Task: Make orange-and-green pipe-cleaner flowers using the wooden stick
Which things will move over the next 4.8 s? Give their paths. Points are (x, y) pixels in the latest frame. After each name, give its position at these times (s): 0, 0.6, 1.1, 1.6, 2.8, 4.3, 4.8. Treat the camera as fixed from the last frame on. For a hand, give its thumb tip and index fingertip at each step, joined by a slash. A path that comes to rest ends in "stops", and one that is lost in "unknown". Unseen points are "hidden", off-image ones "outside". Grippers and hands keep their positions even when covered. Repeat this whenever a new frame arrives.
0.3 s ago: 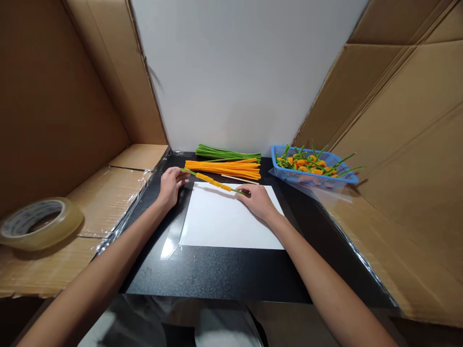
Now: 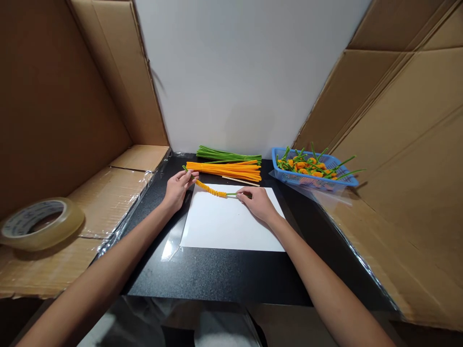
orange-coiled green pipe-cleaner flower: (213, 192) (217, 187) (218, 185) (222, 187) (225, 197) (224, 203) (232, 198)
left hand: (190, 170)/(192, 171) (193, 170)/(192, 177) (196, 171)/(194, 178) (200, 172)/(195, 179) (214, 198)/(217, 198) (219, 204)/(222, 198) (212, 195)/(213, 195)
right hand: (239, 194)/(236, 197) (235, 194)/(233, 192) (238, 193)/(236, 198) (244, 194)/(236, 195) (231, 197)/(228, 195) (233, 201)/(231, 201) (231, 202)/(229, 192)

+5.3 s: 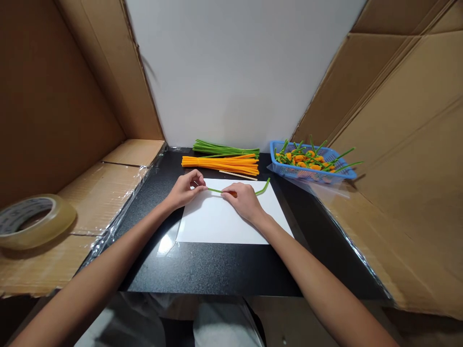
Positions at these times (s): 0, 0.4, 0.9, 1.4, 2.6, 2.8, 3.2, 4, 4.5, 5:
orange-coiled green pipe-cleaner flower: (232, 194) (218, 178) (216, 180) (199, 186) (216, 202) (217, 203) (218, 207) (216, 201) (219, 200) (219, 204)
left hand: (208, 187)/(202, 183) (192, 170)/(184, 168) (197, 171)/(197, 167) (189, 165)/(194, 165) (219, 186)/(222, 192) (220, 188)/(221, 196) (221, 191)/(222, 199) (218, 187)/(220, 193) (222, 190)/(222, 199) (221, 191)/(219, 202)
right hand: (223, 193)/(219, 195) (240, 190)/(238, 181) (243, 185)/(242, 187) (229, 199)/(231, 195) (229, 185)/(225, 185) (228, 188)/(222, 190) (223, 191)/(218, 193) (225, 192)/(223, 183) (231, 188)/(224, 188) (230, 190)/(222, 193)

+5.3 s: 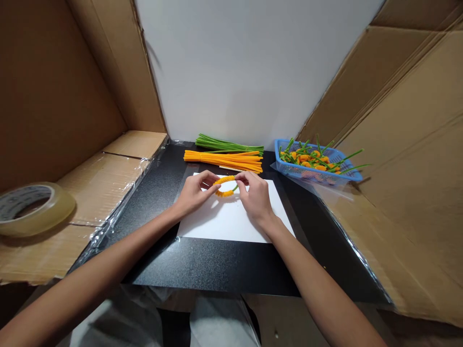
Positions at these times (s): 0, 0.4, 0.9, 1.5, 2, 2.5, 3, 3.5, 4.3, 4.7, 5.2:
left hand: (221, 185)/(220, 181) (219, 191)/(219, 192) (216, 192)/(218, 194) (222, 189)/(220, 179) (223, 187)/(221, 179) (223, 188)/(213, 181) (224, 188)/(218, 179) (222, 190)/(223, 184) (223, 190)/(222, 190) stops
right hand: (240, 179)/(234, 180) (239, 181)/(231, 182) (237, 183)/(227, 186) (231, 187)/(227, 179) (229, 187)/(222, 186) (229, 187)/(227, 189) (231, 186)/(227, 179) (227, 188)/(226, 183) (227, 184)/(228, 185) (226, 184)/(227, 184) (227, 187)/(223, 189)

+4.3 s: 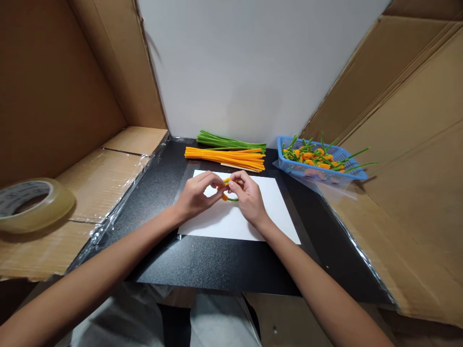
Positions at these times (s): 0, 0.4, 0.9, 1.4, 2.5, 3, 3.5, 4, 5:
orange-coiled green pipe-cleaner flower: (228, 191) (227, 192) (227, 192) (229, 195) (230, 192) (223, 179) (218, 178) (218, 179) (222, 190)
left hand: (224, 188)/(224, 188) (225, 186)/(224, 185) (225, 185)/(222, 186) (224, 186)/(221, 189) (217, 183)/(218, 180) (217, 180)/(214, 183) (194, 174)/(199, 179) (196, 175)/(198, 179) (224, 182)/(223, 185)
right hand: (229, 182)/(230, 183) (228, 182)/(228, 182) (228, 185)/(225, 187) (228, 188)/(222, 185) (231, 184)/(225, 184) (235, 183)/(231, 186) (254, 179)/(249, 181) (255, 180)/(250, 181) (228, 181)/(227, 181)

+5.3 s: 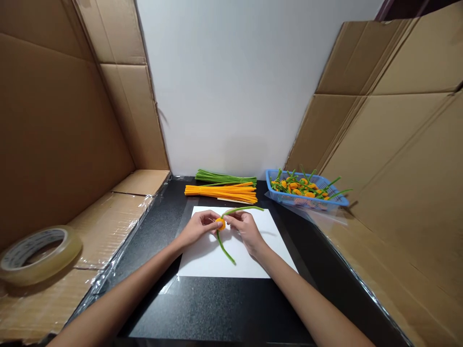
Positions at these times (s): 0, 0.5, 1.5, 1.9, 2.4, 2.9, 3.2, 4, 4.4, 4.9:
orange-coiled green pipe-cleaner flower: (221, 224) (223, 221) (223, 227) (224, 221) (227, 218) (221, 215) stops
left hand: (225, 223)/(222, 223) (225, 228)/(221, 213) (218, 220)/(217, 223) (221, 225)/(221, 226) (224, 225)/(220, 228) (219, 219)/(216, 222) (214, 214)/(212, 217) (212, 208)/(210, 208) (221, 216)/(218, 213) (223, 218)/(221, 216)
right hand: (223, 215)/(223, 217) (228, 210)/(227, 214) (222, 223)/(221, 228) (221, 213)/(222, 221) (221, 211)/(223, 222) (220, 218)/(221, 219) (219, 221)/(218, 222) (222, 218)/(222, 220) (221, 218)/(223, 211) (224, 222)/(223, 218)

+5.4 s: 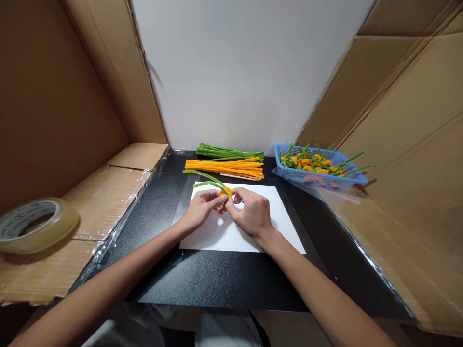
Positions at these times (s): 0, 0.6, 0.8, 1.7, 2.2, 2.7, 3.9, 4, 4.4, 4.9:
orange-coiled green pipe-cleaner flower: (226, 192) (223, 192) (223, 192) (223, 200) (222, 198) (222, 195) (221, 200) (221, 200) (219, 203) (224, 197)
left hand: (231, 197)/(227, 206) (230, 195)/(224, 208) (230, 197)/(224, 211) (223, 205)/(216, 217) (225, 201)/(218, 216) (224, 198)/(220, 216) (222, 201)/(216, 211) (222, 201)/(216, 213) (217, 194)/(216, 207) (226, 192)/(222, 194)
right hand: (231, 198)/(230, 198) (230, 198)/(230, 202) (231, 198)/(223, 186) (228, 204)/(220, 196) (226, 201)/(220, 196) (224, 203)/(220, 192) (226, 204)/(218, 199) (226, 203)/(219, 199) (227, 204)/(218, 199) (228, 201)/(220, 195)

